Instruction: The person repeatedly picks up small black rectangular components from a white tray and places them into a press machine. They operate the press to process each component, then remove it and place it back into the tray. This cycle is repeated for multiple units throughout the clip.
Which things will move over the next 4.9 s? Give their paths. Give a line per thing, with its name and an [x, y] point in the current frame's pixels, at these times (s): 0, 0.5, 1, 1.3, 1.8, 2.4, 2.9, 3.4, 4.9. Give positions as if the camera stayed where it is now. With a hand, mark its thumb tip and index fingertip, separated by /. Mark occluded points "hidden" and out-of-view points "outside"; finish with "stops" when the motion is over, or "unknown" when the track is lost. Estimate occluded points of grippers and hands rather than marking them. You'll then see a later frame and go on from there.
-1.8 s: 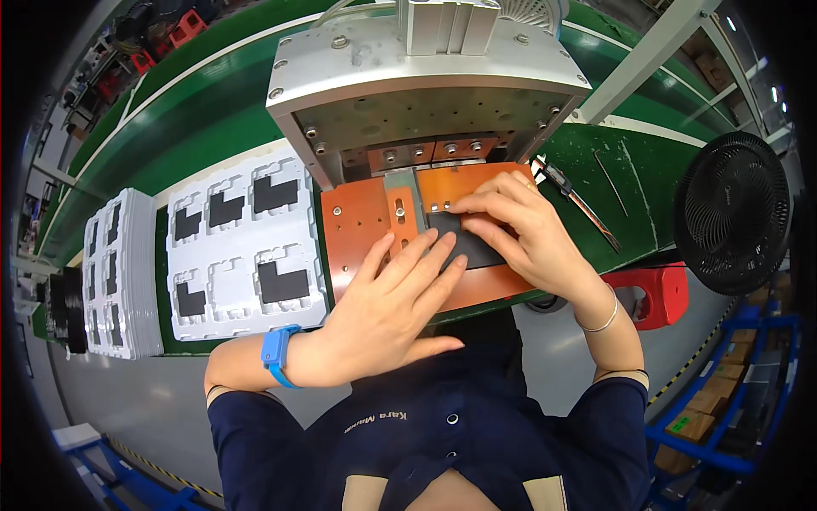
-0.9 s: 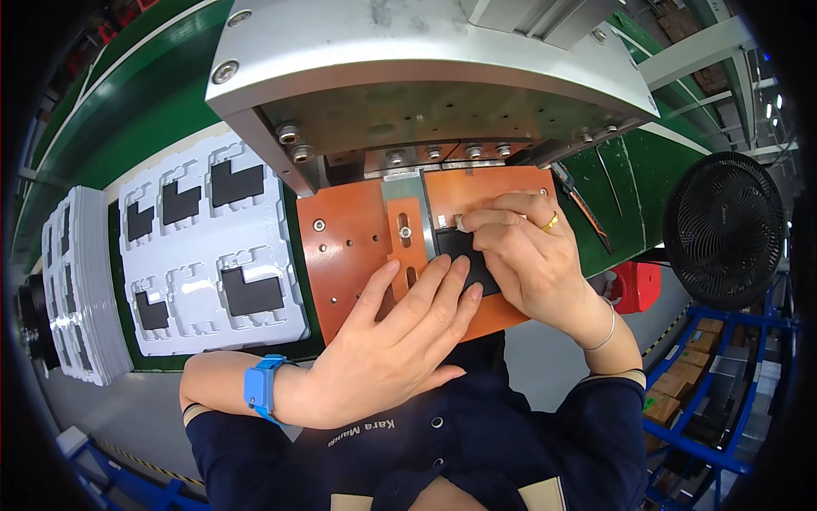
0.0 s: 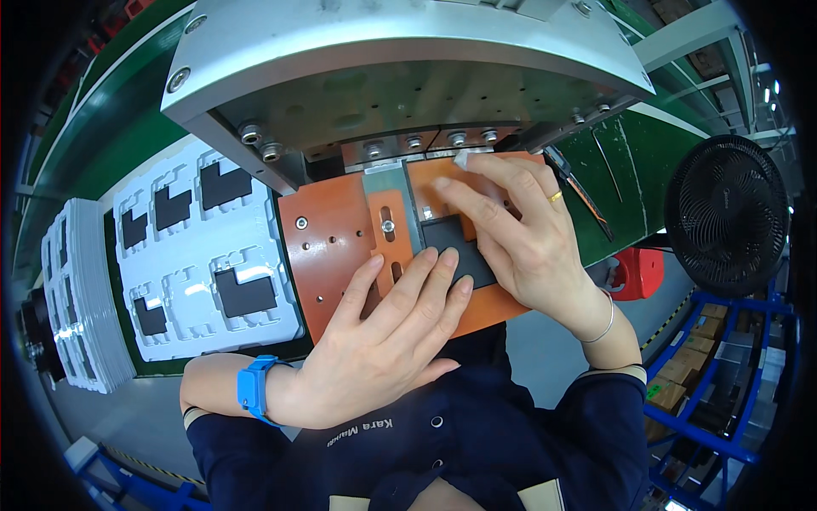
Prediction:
black L-shaped battery cell: [457, 249] [459, 253] [442, 201] [444, 204] [444, 209] [451, 217] [452, 217] [445, 207] [414, 235]
left hand: [441, 364]/[456, 287] [445, 372]/[455, 286] [447, 365]/[435, 231] [450, 362]/[441, 239] [453, 363]/[439, 245] [455, 359]/[445, 248] [454, 352]/[447, 246] [450, 334]/[446, 239] [443, 264]/[444, 223]
right hand: [486, 220]/[449, 195] [486, 255]/[478, 217] [469, 237]/[471, 207] [470, 245]/[474, 218] [468, 247]/[481, 218] [468, 249]/[492, 226] [467, 247]/[495, 226] [466, 244]/[498, 226] [571, 193]/[578, 178]

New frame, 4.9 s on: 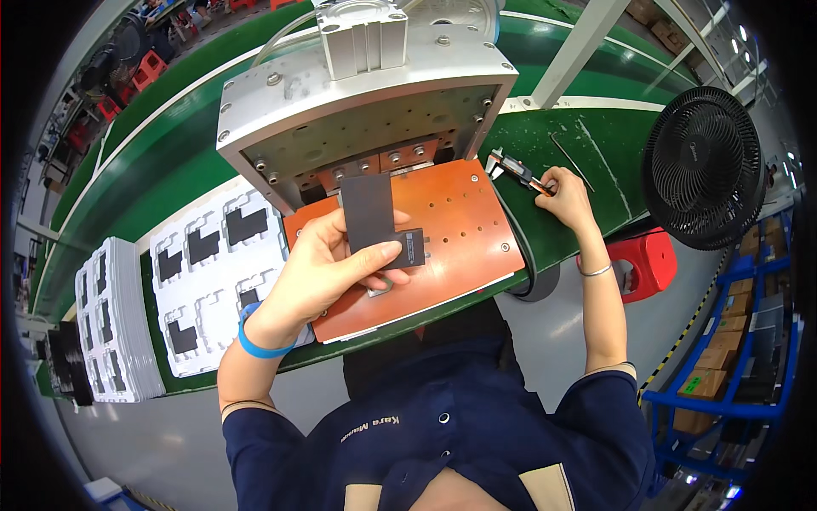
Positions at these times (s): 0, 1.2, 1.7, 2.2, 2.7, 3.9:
digital caliper: [532, 181] [482, 215] [482, 218] [488, 222] [480, 229] [479, 229]
right hand: [544, 197]/[547, 181] [494, 239]/[508, 186] [495, 241]/[506, 191] [497, 245]/[511, 194] [490, 249]/[503, 199] [491, 251]/[503, 202]

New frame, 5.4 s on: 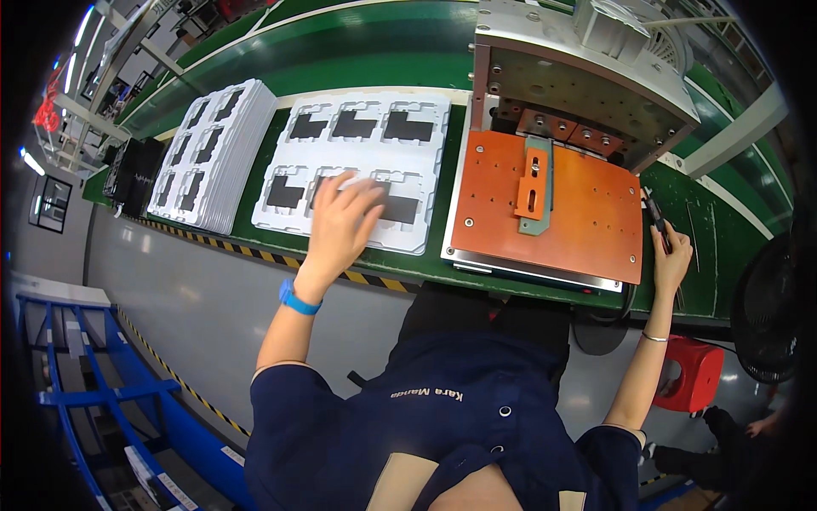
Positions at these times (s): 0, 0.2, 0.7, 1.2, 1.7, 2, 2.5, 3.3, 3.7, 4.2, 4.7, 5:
black L-shaped battery cell: [396, 206] [404, 208] [569, 244] [589, 209] [576, 197] [569, 199] [569, 197] [572, 208] [578, 166] [572, 166] [570, 173] [570, 174]
left hand: [368, 210]/[368, 191] [410, 194]/[402, 190] [572, 216]/[537, 197] [542, 222]/[550, 210] [532, 313]/[559, 237] [529, 318]/[558, 243] [531, 316]/[558, 243] [530, 322]/[555, 242] [532, 316]/[559, 214] [536, 302]/[559, 208] [545, 294]/[557, 212] [543, 295]/[559, 215]
right hand: [655, 230]/[666, 221] [651, 229]/[667, 216] [667, 231]/[680, 221] [579, 245]/[592, 214] [578, 205]/[571, 188] [582, 208]/[572, 182] [581, 215]/[578, 197] [584, 230]/[588, 188] [579, 220]/[587, 191] [580, 217]/[590, 198] [578, 217]/[593, 201] [577, 216]/[596, 203]

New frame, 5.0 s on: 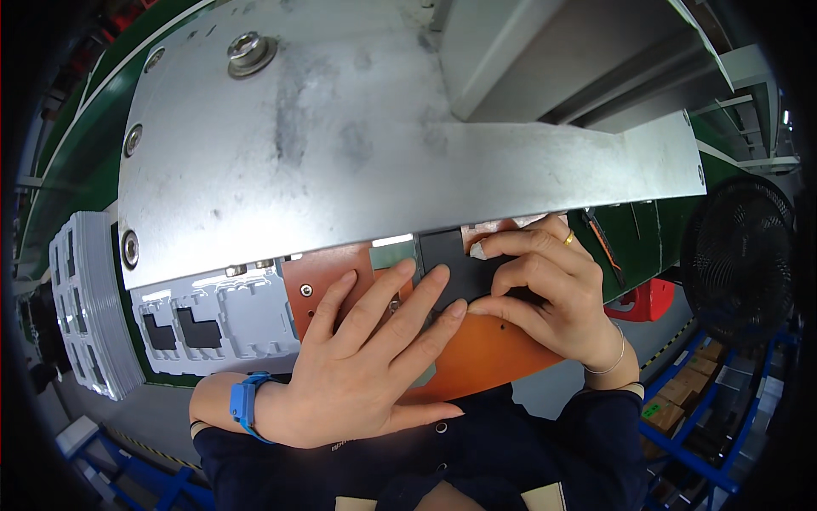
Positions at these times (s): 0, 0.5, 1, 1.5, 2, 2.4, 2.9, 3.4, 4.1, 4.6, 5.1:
black L-shaped battery cell: [457, 268] [457, 262] [483, 272] [456, 400] [399, 309] [398, 321] [399, 319] [399, 319] [400, 323] [400, 322] [382, 319]
digital caliper: [595, 229] [595, 229] [595, 229] [595, 229] [589, 207] [621, 287] [564, 319] [557, 318] [549, 331] [549, 333] [585, 318]
left hand: [453, 413]/[453, 312] [450, 393]/[457, 304] [428, 365]/[446, 306] [460, 439]/[467, 408] [447, 330]/[446, 296] [443, 345]/[444, 320] [439, 347]/[441, 316] [437, 348]/[439, 318] [441, 348]/[443, 322] [439, 348]/[440, 322] [407, 353]/[410, 320]
right hand: [478, 308]/[504, 290] [480, 303]/[507, 287] [498, 297]/[522, 278] [540, 377]/[553, 379] [589, 226]/[597, 209] [605, 305]/[646, 271] [563, 329]/[604, 307] [559, 328]/[601, 304] [551, 338]/[590, 321] [549, 340]/[589, 323] [579, 329]/[621, 301]

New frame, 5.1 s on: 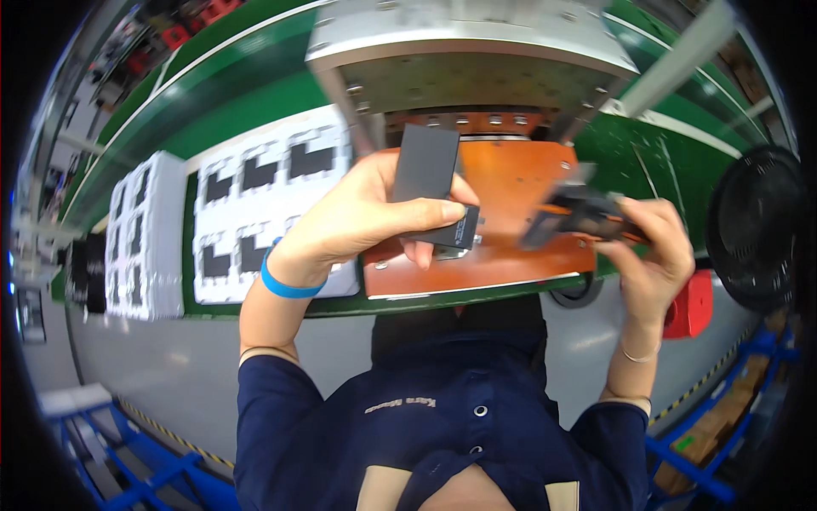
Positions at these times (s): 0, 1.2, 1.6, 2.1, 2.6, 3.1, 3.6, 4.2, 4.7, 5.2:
black L-shaped battery cell: [429, 192] [310, 248] stops
black L-shaped battery cell: [214, 263] [208, 269] [218, 261] [551, 266] [523, 222] [496, 207] [490, 205] [492, 205] [490, 203] [497, 212]
digital caliper: [596, 217] [605, 180] stops
left hand: [446, 208]/[450, 203] [228, 240]/[224, 244] [216, 226]/[210, 241] [580, 222]/[539, 206] [435, 220]/[445, 204] [483, 327]/[490, 238] [487, 331]/[491, 247] stops
right hand: [597, 240]/[621, 193] [600, 184]/[612, 170] [602, 182]/[614, 172] [609, 181]/[625, 168] [517, 243]/[527, 211] [507, 199]/[496, 181] [513, 203]/[493, 181] [515, 206]/[508, 192] [516, 199]/[498, 172] [518, 216]/[511, 183]

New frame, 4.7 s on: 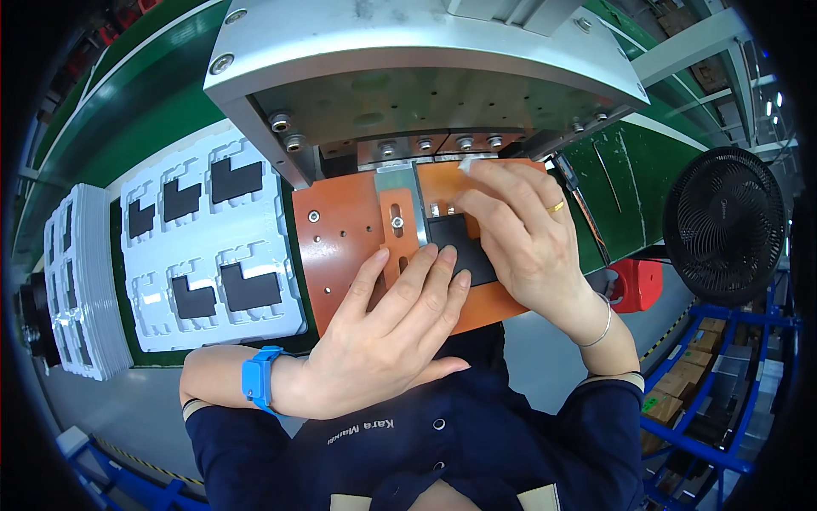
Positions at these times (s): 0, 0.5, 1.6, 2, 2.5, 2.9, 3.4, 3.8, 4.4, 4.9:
black L-shaped battery cell: [461, 248] [463, 251] [448, 210] stops
left hand: [455, 364]/[454, 282] [456, 367]/[453, 281] [451, 366]/[446, 247] stops
right hand: [482, 226]/[464, 198] [485, 246]/[481, 214] [474, 248]/[491, 224] [476, 248]/[495, 226] [475, 246]/[493, 227] [475, 245]/[500, 230] [475, 248]/[501, 229] [475, 247]/[501, 228] [475, 242]/[499, 224] [469, 250]/[510, 230]

